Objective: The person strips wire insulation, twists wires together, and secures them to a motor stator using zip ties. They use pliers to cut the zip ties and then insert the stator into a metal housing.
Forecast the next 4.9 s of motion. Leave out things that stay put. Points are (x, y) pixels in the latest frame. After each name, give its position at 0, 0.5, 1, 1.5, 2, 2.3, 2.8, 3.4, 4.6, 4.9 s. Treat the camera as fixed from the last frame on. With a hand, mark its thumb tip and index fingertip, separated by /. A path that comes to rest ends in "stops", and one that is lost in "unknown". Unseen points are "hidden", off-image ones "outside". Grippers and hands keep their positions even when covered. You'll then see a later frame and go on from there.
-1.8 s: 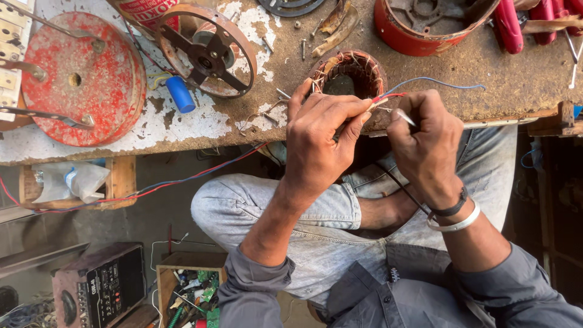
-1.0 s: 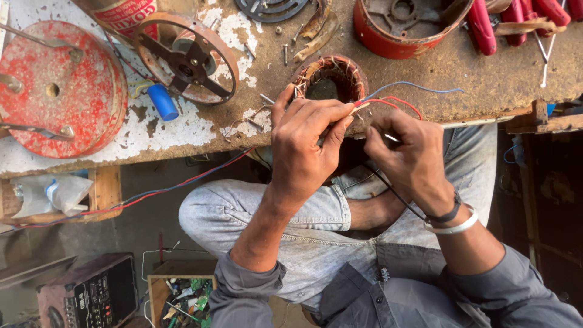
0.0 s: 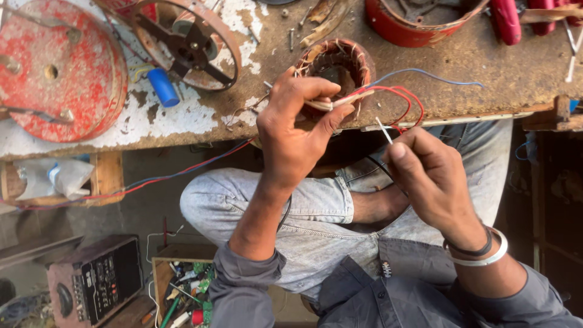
copper-wound motor stator with lead wires: (335, 75) (319, 73) (317, 76) (316, 75) (315, 75) (315, 75) (316, 76) (317, 77) stops
white zip tie: (386, 133) (368, 157) (371, 163) (371, 151) (368, 155) (364, 154) (376, 146) stops
left hand: (350, 106)/(331, 89) (315, 90)/(306, 87) (318, 91)/(311, 86) (319, 91)/(311, 86) (321, 92)/(313, 87) (323, 92)/(315, 87) (323, 94)/(315, 89) (325, 95)/(317, 90) stops
right hand: (396, 147)/(392, 160) (381, 158)/(363, 148) (348, 150)/(345, 140) (350, 137)/(344, 127) (349, 138)/(343, 128) (352, 142)/(341, 134) (355, 132)/(350, 128) (354, 130)/(348, 125) (353, 131)/(350, 128) (354, 125)/(345, 116)

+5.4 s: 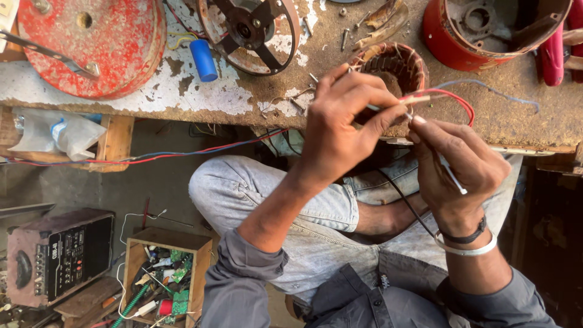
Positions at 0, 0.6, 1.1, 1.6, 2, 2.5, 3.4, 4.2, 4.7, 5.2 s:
white zip tie: (442, 162) (433, 159) (438, 159) (440, 166) (434, 163) (435, 151) (416, 120) (433, 119) (421, 129) (415, 144)
left hand: (401, 111)/(390, 106) (404, 122)/(396, 121) (403, 126)/(395, 123) (402, 129)/(393, 127) (402, 128)/(395, 125) (417, 127)/(408, 102) (399, 86)/(394, 90) (418, 98)/(417, 87) (414, 94)/(413, 77) (410, 103)/(417, 77)
right hand: (414, 126)/(417, 118) (413, 137)/(424, 135) (412, 131)/(416, 133) (415, 135)/(421, 139) (412, 136)/(421, 139) (414, 132)/(423, 128) (412, 129)/(413, 111) (431, 123)/(436, 116) (441, 135)/(450, 128) (424, 166)/(448, 149)

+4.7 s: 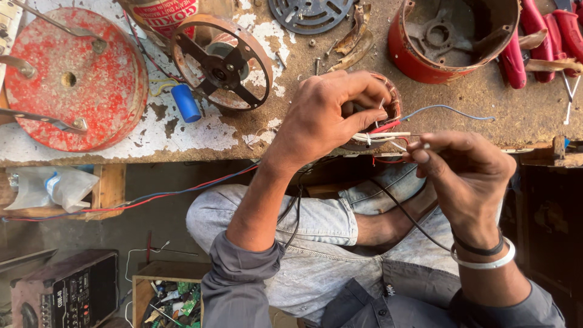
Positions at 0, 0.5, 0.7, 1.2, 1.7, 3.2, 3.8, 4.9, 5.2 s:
white zip tie: (399, 146) (396, 160) (398, 155) (395, 149) (394, 145) (403, 137) (401, 135) (405, 139) (407, 141)
left hand: (387, 114)/(384, 99) (386, 122)/(388, 99) (388, 121)/(388, 101) (390, 120)/(389, 108) (384, 116)/(386, 104) (398, 128)/(401, 113) (401, 134)/(405, 117) (403, 149)/(404, 129) (400, 146)/(404, 129)
right hand: (420, 148)/(427, 141) (408, 178)/(428, 161) (392, 168)/(408, 149) (404, 162)/(402, 166) (399, 151)/(397, 158) (409, 145)/(414, 142) (400, 139)/(410, 131) (412, 135)/(419, 135) (413, 132)/(421, 134)

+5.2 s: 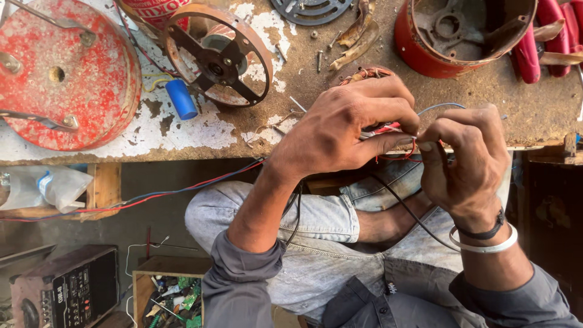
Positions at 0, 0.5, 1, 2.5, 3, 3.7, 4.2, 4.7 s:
white zip tie: (413, 138) (423, 128) (423, 125) (410, 129) (404, 125) (407, 124) (422, 125) (434, 133)
left hand: (406, 144)/(411, 126) (407, 131)/(406, 114) (401, 128)/(400, 114) (396, 137)/(393, 118) (399, 138)/(391, 127) (398, 135)/(385, 130) (399, 136)/(386, 124) (414, 134)/(413, 117)
right hand: (419, 128)/(428, 130) (427, 130)/(450, 110) (419, 121)/(421, 113) (411, 137)/(425, 128) (407, 130)/(424, 121) (408, 130)/(427, 121) (410, 125)/(425, 117) (413, 131)/(429, 123)

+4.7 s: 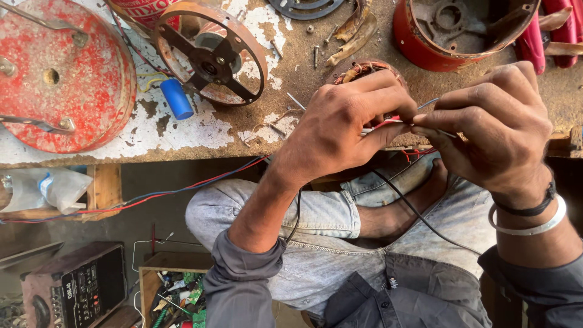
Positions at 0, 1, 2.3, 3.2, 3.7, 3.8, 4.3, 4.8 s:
white zip tie: (433, 129) (434, 141) (391, 94) stops
red-handled cutting pliers: hidden outside hidden (392, 230) (400, 206) (401, 202) (408, 182) (410, 174)
left hand: (412, 131)/(411, 114) (397, 128)/(384, 121) (398, 99)/(386, 94) (400, 101)/(390, 95) (398, 98)/(389, 95) (396, 98)/(389, 94) (395, 101)/(390, 96) (396, 105)/(390, 101)
right hand: (412, 127)/(428, 119) (404, 126)/(404, 118) (578, 52)/(520, 57) (441, 219)/(362, 202) (391, 326)/(350, 314) (401, 324)/(357, 308) (419, 190)/(383, 202) (412, 169)/(406, 197)

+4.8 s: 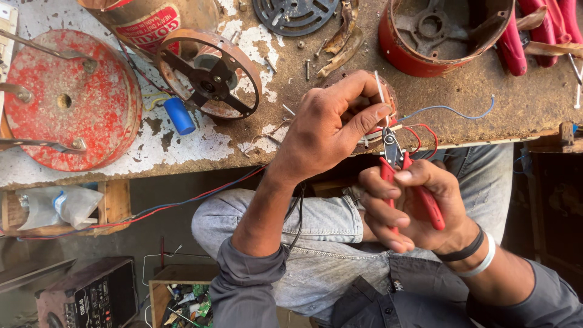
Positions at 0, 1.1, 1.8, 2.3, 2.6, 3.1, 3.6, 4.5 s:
copper-wound motor stator with lead wires: (363, 108) (357, 109) (369, 109) (359, 113) (352, 110) (349, 112) (345, 112) (352, 112)
red-handled cutting pliers: (401, 173) (577, 17) outside (384, 125) (382, 119) (381, 118) (377, 115) outside
left hand: (386, 109)/(381, 105) (321, 113)/(327, 66) (326, 106)/(327, 72) (340, 102)/(336, 78) (336, 102)/(328, 77) (331, 99)/(322, 73) (321, 96)/(309, 90) (309, 159)/(299, 146)
right hand: (406, 169)/(402, 196) (400, 143)/(401, 111) (525, 38)/outside (388, 134)/(372, 79) (391, 132)/(376, 76) (382, 131)/(381, 94) (378, 130)/(374, 92) (385, 165)/(370, 119)

